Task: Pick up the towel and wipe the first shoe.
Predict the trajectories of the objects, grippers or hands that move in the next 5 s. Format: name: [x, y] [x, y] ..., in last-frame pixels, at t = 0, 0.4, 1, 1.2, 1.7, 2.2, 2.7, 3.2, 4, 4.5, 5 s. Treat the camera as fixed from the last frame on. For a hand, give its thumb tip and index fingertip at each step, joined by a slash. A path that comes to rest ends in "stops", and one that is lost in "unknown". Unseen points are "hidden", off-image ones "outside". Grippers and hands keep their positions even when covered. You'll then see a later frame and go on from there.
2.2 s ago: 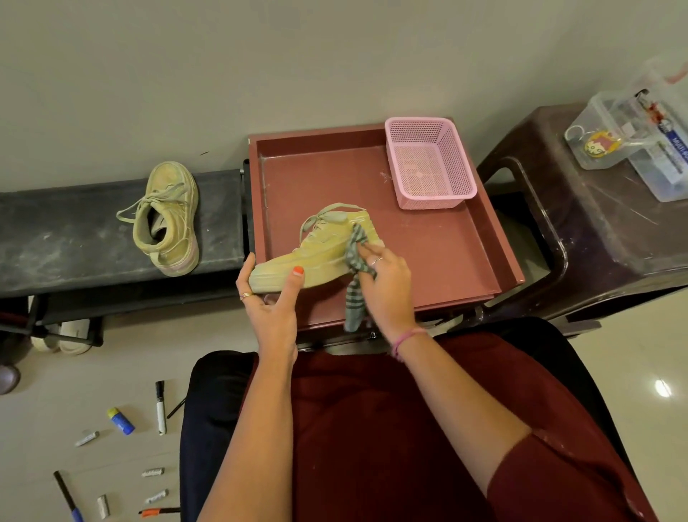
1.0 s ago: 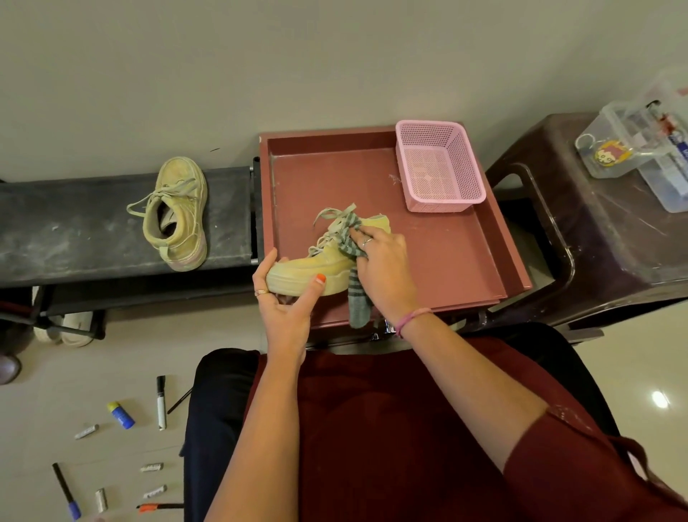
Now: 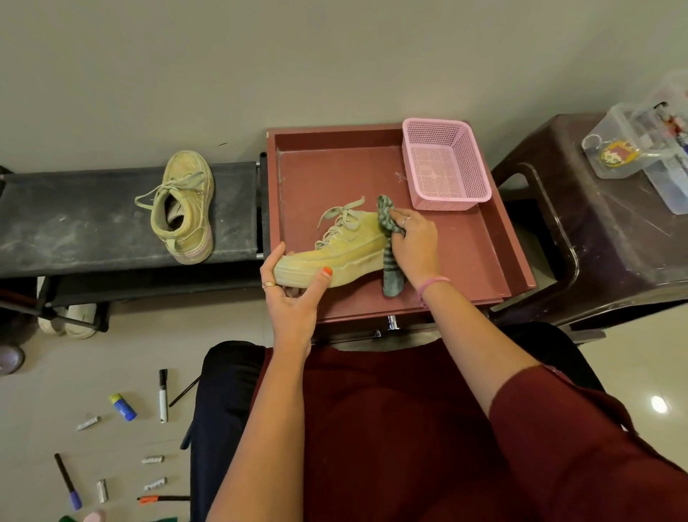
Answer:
green striped towel: [389, 242] [387, 242] [381, 247] [368, 254] [375, 265] [367, 255] [381, 256] [326, 276] [381, 258] [350, 281] [403, 265]
left hand: [327, 275]/[287, 245] [323, 274]/[283, 246] [328, 276]/[289, 243] [328, 279]/[288, 248] [322, 275]/[284, 249] [318, 268]/[282, 248] [319, 270]/[283, 250] [319, 278]/[287, 252] [309, 265]/[278, 254] [314, 264]/[283, 256] [312, 272]/[282, 258]
right hand: [405, 235]/[392, 214] [405, 226]/[391, 208] [400, 233]/[382, 212] [383, 243]/[362, 222] [391, 261]/[381, 233] [384, 259]/[373, 230] [393, 258]/[385, 233] [349, 278]/[325, 253] [396, 260]/[389, 238] [368, 281]/[360, 255] [407, 239]/[398, 244]

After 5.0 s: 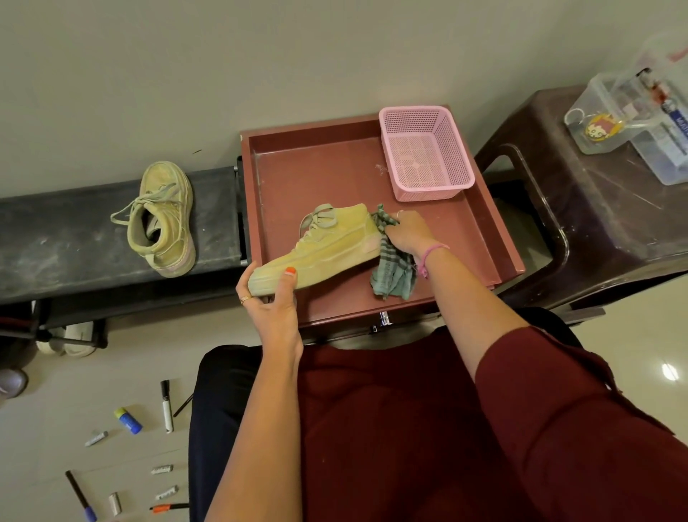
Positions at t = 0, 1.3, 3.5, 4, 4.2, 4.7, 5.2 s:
pale yellow sneaker: [321, 248] [369, 247] [309, 272] [319, 277] [344, 273] [312, 248] [285, 266]
green striped towel: [390, 256] [436, 264] [327, 271] [344, 280] [362, 245] [336, 219] [305, 258]
left hand: [294, 273]/[262, 262] [349, 257]/[336, 278] [360, 288]/[308, 250] [350, 279]/[317, 248] [375, 305]/[324, 258] [355, 291]/[301, 255] [333, 296]/[282, 265]
right hand: [392, 229]/[384, 234] [414, 247]/[431, 229] [303, 216]/[306, 224] [327, 235]/[328, 222] [357, 197]/[353, 199] [339, 203]/[335, 190] [313, 252]/[301, 224]

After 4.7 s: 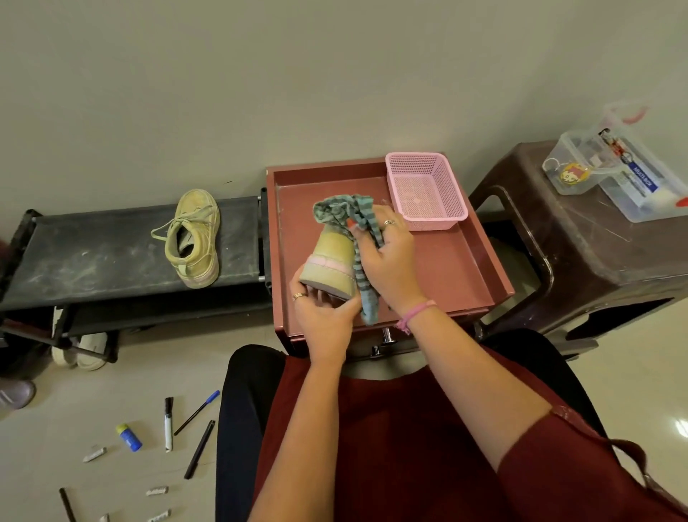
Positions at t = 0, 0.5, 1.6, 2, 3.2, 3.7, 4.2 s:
pale yellow sneaker: [332, 259] [308, 274] [296, 271] [313, 274] [310, 287] [313, 287] [321, 276]
green striped towel: [355, 235] [328, 264] [334, 261] [357, 290] [352, 298] [362, 305] [298, 312]
left hand: [366, 298]/[323, 265] [347, 302]/[305, 273] [332, 300]/[289, 281] [310, 298]/[281, 282] [296, 310]/[276, 294] [297, 308]/[272, 290] [291, 304]/[286, 301]
right hand: [358, 221]/[355, 212] [335, 259]/[327, 236] [330, 262]/[327, 246] [352, 267]/[350, 260] [349, 281]/[342, 279] [363, 279]/[354, 275] [312, 309]/[302, 285]

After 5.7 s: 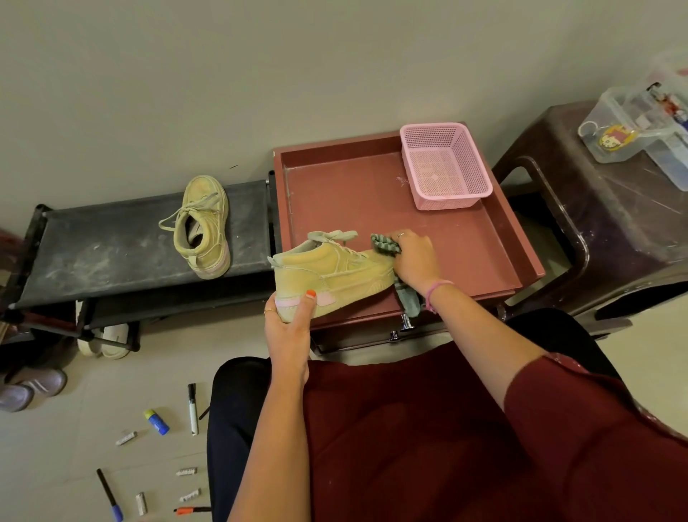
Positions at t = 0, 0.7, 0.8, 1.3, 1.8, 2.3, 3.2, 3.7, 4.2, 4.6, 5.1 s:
pale yellow sneaker: [331, 276] [321, 262] [322, 260] [319, 270] [324, 278] [332, 280] [340, 284] [351, 282] [351, 280] [356, 288] [327, 251]
green striped towel: [394, 266] [331, 308] [321, 307] [352, 274] [388, 271] [363, 300] [364, 310] [382, 313] [392, 284] [396, 301] [394, 306]
left hand: [315, 289]/[297, 284] [289, 280]/[299, 285] [286, 282]/[301, 286] [286, 286]/[303, 284] [307, 289]/[302, 293] [339, 304]/[304, 290] [347, 307]/[315, 288] [350, 303]/[319, 288] [356, 306]/[325, 293] [361, 313]/[334, 307] [332, 289]/[302, 281]
right hand: [405, 252]/[384, 241] [340, 308]/[326, 273] [332, 310]/[315, 279] [366, 279]/[356, 253] [395, 251]/[386, 246] [369, 270]/[362, 269] [364, 279]/[360, 274] [386, 289]/[386, 274] [402, 277]/[393, 256] [409, 276]/[406, 269] [389, 271]/[386, 265]

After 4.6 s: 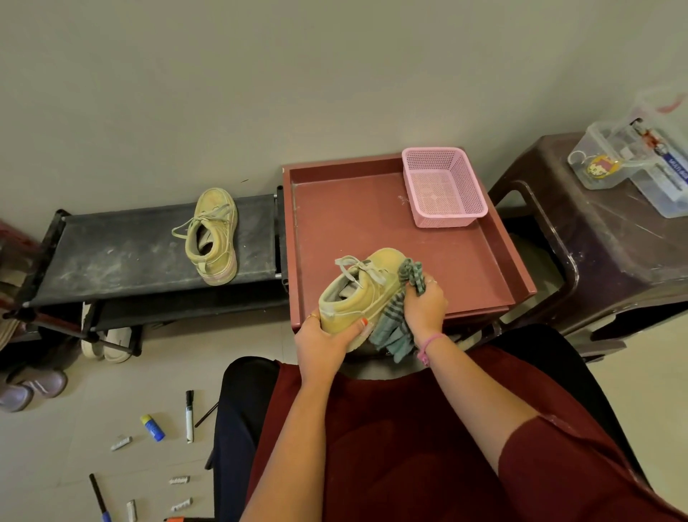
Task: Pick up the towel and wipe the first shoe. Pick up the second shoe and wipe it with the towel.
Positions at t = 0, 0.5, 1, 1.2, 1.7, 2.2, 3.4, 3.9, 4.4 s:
pale yellow sneaker: [361, 293] [335, 256] [249, 218] [245, 212] [255, 211] [254, 225] stops
pale yellow sneaker: [213, 236] [213, 236] [213, 236] [213, 236] [213, 236] [213, 236] [186, 226] [315, 248] [377, 270]
green striped towel: [399, 309] [397, 313] [377, 285] [375, 278] [373, 265] [371, 265] [375, 273] [419, 283] [451, 285]
left hand: [364, 318]/[339, 311] [338, 293]/[309, 285] [265, 241]/[234, 246] [263, 232]/[227, 241] [278, 239]/[244, 244] [242, 282]/[197, 275] [213, 260]/[178, 217] [332, 298]/[314, 225] [385, 317]/[376, 249]
right hand: [412, 285]/[409, 278] [393, 278]/[391, 273] [377, 252]/[375, 252] [375, 246]/[374, 246] [372, 236]/[371, 237] [370, 237]/[371, 237] [379, 239]/[375, 245] [415, 250]/[414, 248] [438, 262]/[439, 248]

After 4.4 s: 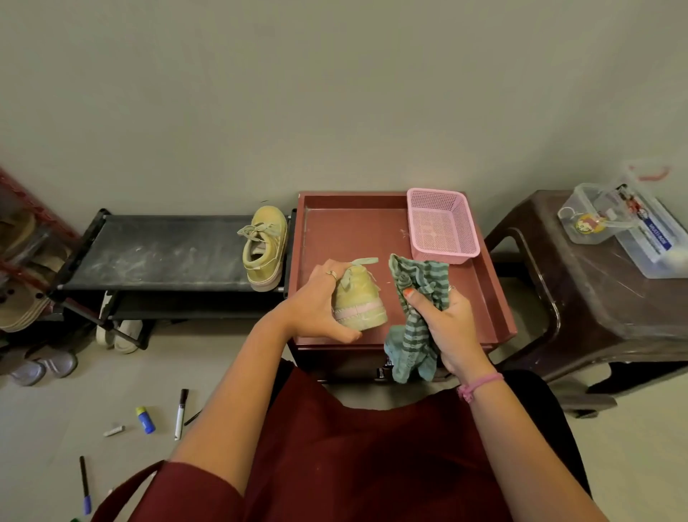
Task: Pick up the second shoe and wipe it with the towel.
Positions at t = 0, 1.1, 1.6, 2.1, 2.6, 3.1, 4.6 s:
pale yellow sneaker: [358, 296] [357, 271] [367, 293] [362, 280] [351, 274] [337, 267] [326, 282]
green striped towel: [416, 314] [370, 286] [374, 257] [366, 310] [358, 309] [345, 301] [348, 288]
left hand: [358, 336]/[359, 278] [382, 307]/[351, 251] [384, 325]/[361, 269] [379, 321]/[354, 267] [368, 307]/[341, 260] [354, 297]/[324, 250] [346, 313]/[316, 266]
right hand: [407, 294]/[409, 282] [388, 293]/[362, 266] [386, 259]/[367, 239] [387, 314]/[361, 286] [375, 312]/[353, 285] [364, 302]/[347, 269] [355, 275]/[339, 255]

